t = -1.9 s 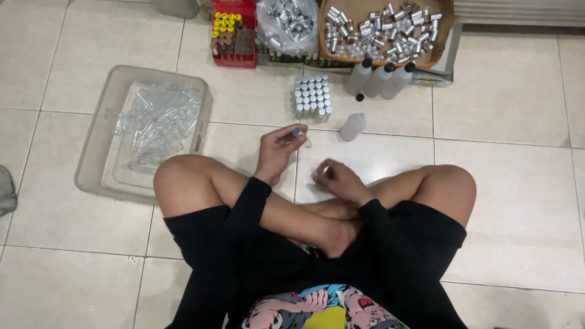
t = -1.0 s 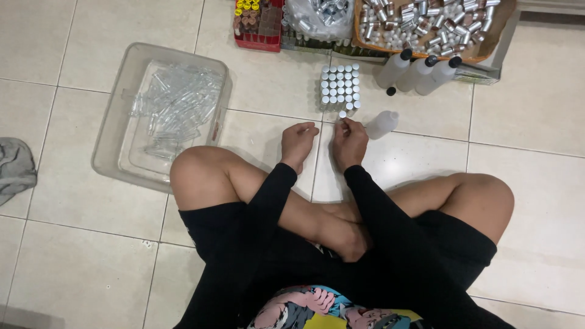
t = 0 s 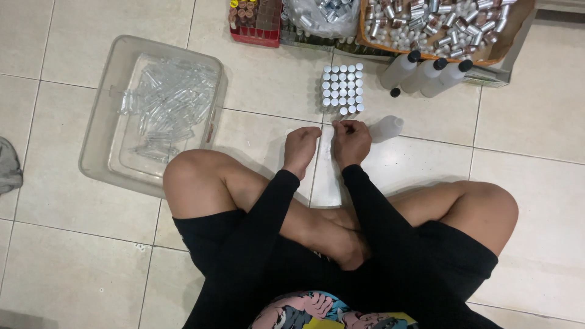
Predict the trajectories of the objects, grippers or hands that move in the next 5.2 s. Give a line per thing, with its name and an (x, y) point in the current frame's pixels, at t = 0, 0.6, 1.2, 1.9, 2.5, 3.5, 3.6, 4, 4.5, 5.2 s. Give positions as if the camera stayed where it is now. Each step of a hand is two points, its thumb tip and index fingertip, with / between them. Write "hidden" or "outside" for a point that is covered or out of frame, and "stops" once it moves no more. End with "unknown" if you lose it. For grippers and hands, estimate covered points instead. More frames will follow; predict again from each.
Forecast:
clear glass vial: hidden hidden hidden hidden hidden (115, 150) (105, 145) (196, 79) (319, 136) (341, 138)
left hand: (322, 130)/(319, 129) (319, 131)/(318, 130) (316, 136)/(315, 133) (143, 124)/(148, 113) (136, 158)/(143, 136) (120, 146)/(120, 145) (114, 136)/(118, 135) (169, 63)/(195, 65) (315, 122)/(324, 124) (343, 135)/(350, 131)
right hand: (334, 122)/(342, 126) (336, 126)/(343, 130) (337, 139)/(341, 142) (336, 142)/(340, 142) (340, 140)/(343, 141) (342, 140)/(344, 138) (336, 141)/(337, 139) (341, 150)/(342, 146) (369, 146)/(398, 117) (374, 137)/(387, 123)

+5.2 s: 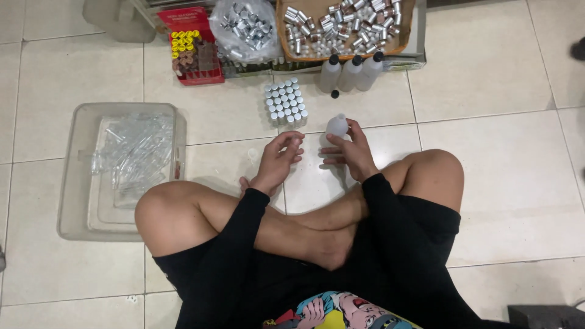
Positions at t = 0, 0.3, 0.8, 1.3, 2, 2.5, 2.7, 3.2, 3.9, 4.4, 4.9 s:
clear glass vial: (296, 143) (296, 141) (296, 135) (308, 129) (318, 127) stops
uncapped translucent plastic bottle: (337, 129) (343, 121) (338, 119) (345, 99) (359, 88) (359, 87) (359, 85) (358, 86) (357, 84) (359, 81) (360, 80)
left hand: (296, 140)/(302, 135) (298, 138)/(305, 133) (297, 135)/(303, 126) (314, 129)/(321, 119) (328, 132)/(328, 114) (326, 131)/(331, 114) stops
right hand: (326, 136)/(336, 121) (335, 130)/(347, 111) (330, 129)/(345, 101) (331, 119)/(348, 81) (339, 118)/(348, 82) (341, 117)/(346, 82) (341, 115)/(346, 82) (338, 116)/(343, 83) (340, 114)/(341, 83) stops

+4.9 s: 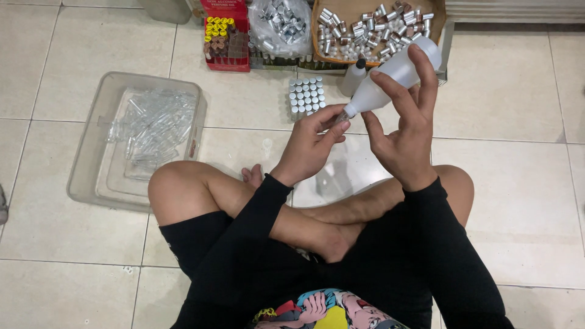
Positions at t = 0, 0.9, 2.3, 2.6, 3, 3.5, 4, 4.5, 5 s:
clear glass vial: (339, 120) (340, 121) (343, 119) (344, 119) (344, 119) (341, 119) (326, 118) (331, 114) (331, 115)
uncapped translucent plastic bottle: (394, 77) (395, 77) (402, 73) (403, 72) (403, 72) (384, 92) (363, 122) (356, 129) (355, 132)
left hand: (347, 123)/(353, 110) (346, 126)/(352, 112) (350, 125)/(355, 113) (351, 125)/(355, 111) (350, 125)/(354, 111) (348, 126)/(351, 108) (338, 122)/(340, 110) stops
right hand: (368, 106)/(373, 76) (368, 107)/(372, 77) (374, 103)/(379, 74) (375, 103)/(379, 72) (375, 103)/(380, 74) (365, 114)/(381, 80) (353, 130)/(365, 103) (347, 135)/(356, 114) (346, 134)/(353, 115)

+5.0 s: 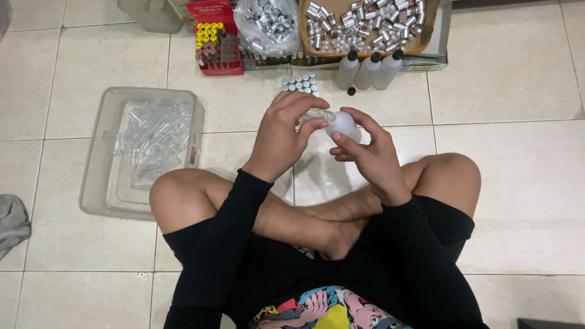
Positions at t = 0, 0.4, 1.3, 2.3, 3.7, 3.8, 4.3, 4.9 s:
clear glass vial: (315, 114) (306, 122) (304, 141) (302, 140) (304, 140) (304, 140) (309, 143) (311, 145)
uncapped translucent plastic bottle: (344, 129) (333, 132) (342, 116) stops
small roller-ball insert: hidden hidden hidden hidden hidden (334, 112) (319, 136) (318, 143)
left hand: (325, 119)/(328, 107) (314, 125)/(311, 114) (310, 142)/(310, 135) (311, 142)/(309, 138) (310, 142)/(310, 134) (310, 143)/(311, 135) (315, 145)/(316, 137) (316, 147)/(318, 139)
right hand: (334, 132)/(342, 111) (332, 129)/(337, 112) (344, 116)/(355, 109) (382, 54)/(396, 37) (348, 96)/(350, 84) (334, 116)/(332, 106) (322, 138)/(317, 130) (321, 145)/(317, 139)

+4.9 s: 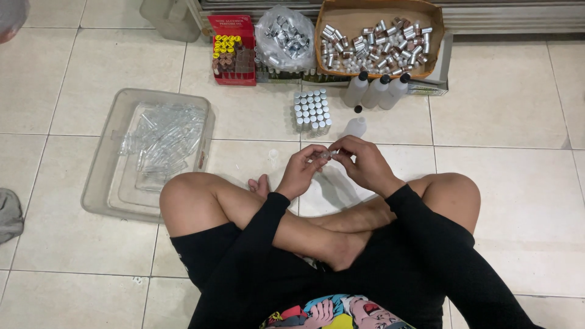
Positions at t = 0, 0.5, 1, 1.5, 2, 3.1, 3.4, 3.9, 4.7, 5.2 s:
left hand: (327, 158)/(329, 151) (325, 159)/(326, 150) (322, 160)/(324, 153) (317, 156)/(320, 152) (315, 159)/(318, 156) (316, 154)/(321, 154) (309, 154)/(314, 155) (321, 157)/(329, 159) (323, 153)/(320, 146) (313, 150)/(321, 148)
right hand: (334, 156)/(330, 150) (331, 154)/(326, 149) (329, 157)/(327, 154) (323, 156)/(323, 158) (318, 159)/(322, 160) (318, 156)/(326, 158) (313, 156)/(321, 159) (329, 165)/(337, 161) (331, 142)/(329, 158) (338, 148)/(337, 150)

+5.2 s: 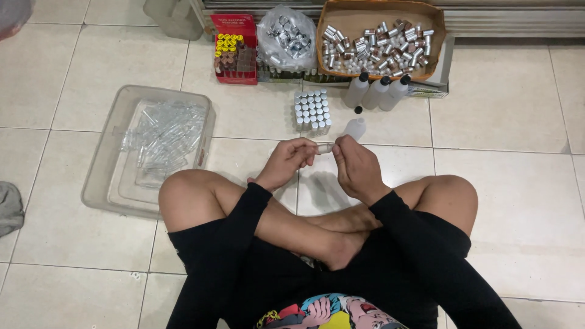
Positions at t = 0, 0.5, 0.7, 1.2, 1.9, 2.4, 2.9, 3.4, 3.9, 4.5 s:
clear glass vial: (321, 149) (298, 137) (261, 118) (248, 111) (253, 110) (268, 112) (300, 137) (307, 143) (307, 147) (310, 148)
small roller-ball insert: (332, 146) (311, 135) (272, 113) (255, 102) (261, 103) (277, 106) (312, 135) (317, 144) hidden hidden
silver metal cap: hidden hidden hidden hidden hidden (315, 70) (325, 137) (325, 144) stops
left hand: (312, 149)/(320, 147) (287, 139)/(289, 129) (255, 124)/(254, 115) (247, 117)/(245, 110) (251, 115)/(250, 110) (261, 117)/(262, 112) (293, 138)/(293, 129) (300, 148)/(298, 138) (305, 151)/(303, 140) (302, 145)/(304, 148)
right hand: (337, 147)/(336, 150) (329, 135)/(328, 148) (329, 117)/(332, 110) (315, 50)/(295, 40) (311, 50)/(302, 38) (311, 73)/(310, 67) (323, 142)/(325, 133) (322, 148)/(325, 140) (323, 146)/(326, 138) (320, 153)/(324, 141)

